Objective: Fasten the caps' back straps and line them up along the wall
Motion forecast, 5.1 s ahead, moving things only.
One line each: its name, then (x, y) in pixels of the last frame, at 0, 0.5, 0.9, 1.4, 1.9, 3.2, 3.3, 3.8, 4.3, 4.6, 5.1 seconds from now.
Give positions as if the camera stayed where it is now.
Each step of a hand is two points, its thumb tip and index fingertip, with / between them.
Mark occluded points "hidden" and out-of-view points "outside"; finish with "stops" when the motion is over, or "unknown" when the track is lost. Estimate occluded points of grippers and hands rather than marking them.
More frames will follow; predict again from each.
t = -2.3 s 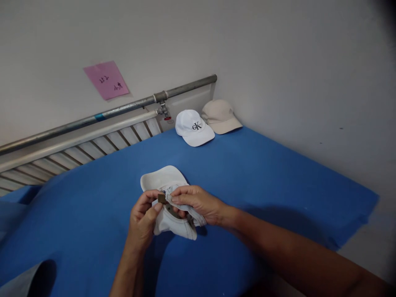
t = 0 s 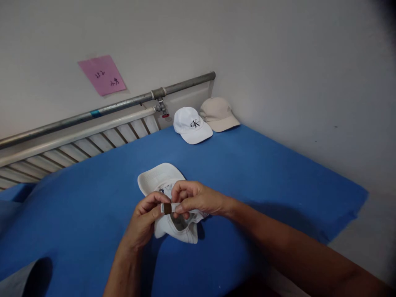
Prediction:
left hand: (166, 205)/(167, 203) (167, 209)/(168, 206) (163, 210)/(164, 206) (163, 212)/(163, 207) (166, 209)/(163, 205) (157, 194)/(167, 200) (158, 195)/(167, 200) (176, 209)/(174, 213) (174, 213)/(171, 211) (173, 212)/(170, 212) (171, 211)/(169, 213)
right hand: (177, 211)/(175, 201) (177, 213)/(175, 203) (177, 211)/(175, 202) (177, 210)/(176, 201) (177, 208)/(177, 199) (174, 200)/(177, 200) (174, 200)/(177, 200) (174, 207)/(177, 203) (173, 209)/(180, 214) stops

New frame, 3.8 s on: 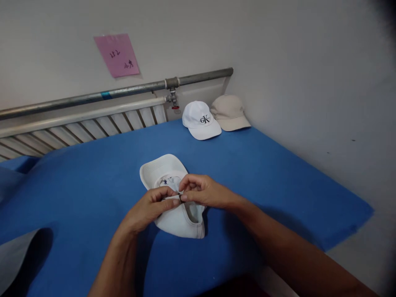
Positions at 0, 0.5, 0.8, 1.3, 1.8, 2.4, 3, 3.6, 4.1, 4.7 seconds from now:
white cap with navy polo logo: (172, 196) (173, 197) (172, 197) (171, 197) (170, 197) (170, 197) (167, 204) (168, 201) (168, 195) (167, 194)
left hand: (181, 199)/(178, 203) (179, 203)/(175, 201) (178, 202)/(174, 201) (176, 201)/(172, 202) (174, 195)/(174, 199) (167, 197)/(168, 187) (163, 212)/(169, 210) (165, 195)/(171, 192) (168, 194)/(167, 184) (173, 195)/(170, 184)
right hand: (180, 197)/(182, 194) (178, 199)/(185, 205) (178, 199)/(185, 205) (176, 198)/(183, 205) (178, 193)/(185, 201) (177, 194)/(172, 189) (174, 204)/(174, 204) (174, 195)/(175, 196) (176, 191)/(175, 192) (180, 192)/(179, 196)

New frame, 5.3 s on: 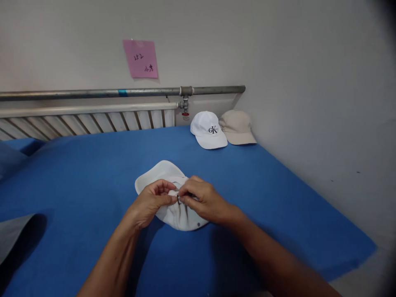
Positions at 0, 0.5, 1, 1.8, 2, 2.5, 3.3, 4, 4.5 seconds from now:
white cap with navy polo logo: (172, 198) (175, 197) (175, 201) (177, 202) (177, 202) (179, 205) (184, 221) (174, 252) (152, 244)
left hand: (178, 199)/(175, 188) (177, 198)/(172, 187) (176, 204)/(174, 192) (170, 208)/(172, 210) (178, 211)/(177, 210) (172, 210)/(166, 214) (192, 219)/(187, 218) (160, 241)/(168, 214) (137, 237)/(139, 228)
right hand: (181, 196)/(180, 201) (189, 194)/(184, 188) (184, 201)/(190, 205) (186, 201)/(196, 205) (185, 201)/(195, 205) (201, 202)/(199, 202) (222, 202)/(217, 196) (220, 223)/(209, 205) (243, 253)/(235, 241)

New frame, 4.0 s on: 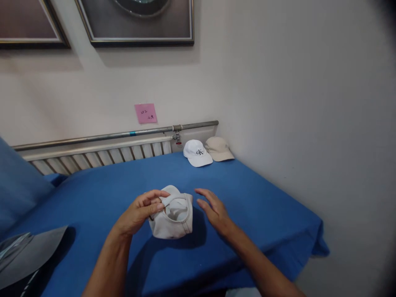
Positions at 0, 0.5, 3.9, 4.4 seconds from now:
white cap with navy polo logo: (171, 214) (159, 221) (162, 201) (163, 199)
left hand: (163, 204)/(167, 197) (150, 214)/(150, 214) unknown
right hand: (199, 202)/(193, 196) (223, 233)/(218, 226) (182, 191)/(180, 190) (182, 191)/(180, 190)

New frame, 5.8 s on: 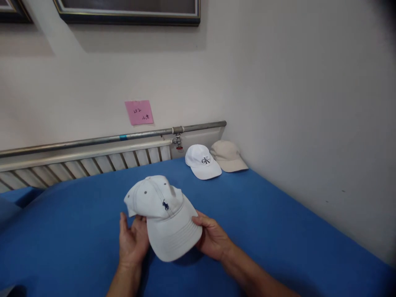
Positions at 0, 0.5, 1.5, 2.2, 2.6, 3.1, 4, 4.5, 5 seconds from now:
white cap with navy polo logo: (162, 214) (177, 167) stops
gray baseball cap: (6, 292) (6, 292) (6, 292) (6, 292) (6, 292) (6, 292) outside (167, 263) (173, 241)
left hand: (127, 210)/(141, 199) (154, 204)/(165, 201) (162, 206)/(169, 204) (164, 204)/(171, 206) (168, 203)/(172, 205) (120, 236)/(116, 234) (49, 275)/(52, 276) (133, 216)/(133, 214) (161, 244)/(166, 232)
right hand: (190, 218)/(182, 205) (181, 175)/(182, 171) (182, 188)/(182, 179) (182, 187)/(177, 181) (191, 190)/(186, 182) (193, 207)/(192, 206) (194, 214)/(192, 212) (183, 228)/(178, 219) (190, 216)/(186, 210)

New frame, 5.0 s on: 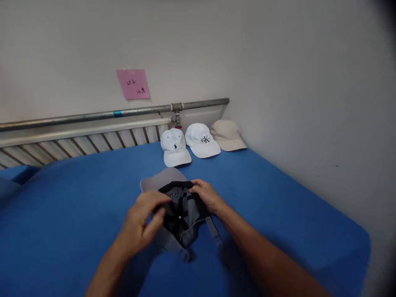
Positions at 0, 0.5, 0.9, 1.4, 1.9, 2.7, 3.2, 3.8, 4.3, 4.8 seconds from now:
gray baseball cap: (175, 210) (173, 207) (174, 205) (174, 203) (171, 205) (169, 206) stops
left hand: (165, 212)/(169, 202) (174, 251)/(185, 235) (168, 250)/(181, 241) (176, 228)/(174, 228) (163, 207)/(164, 203) (161, 199)/(165, 203) (166, 201)/(163, 203) (169, 204)/(167, 206) (169, 208)/(168, 207) (171, 209)/(168, 210)
right hand: (190, 190)/(187, 185) (203, 200)/(197, 193) (226, 245)/(209, 239) (212, 209)/(206, 213) (173, 201)/(175, 201) (175, 201)/(177, 203) (174, 201)/(176, 203) (173, 202)/(174, 201) (174, 207)/(174, 204) (175, 211)/(176, 208)

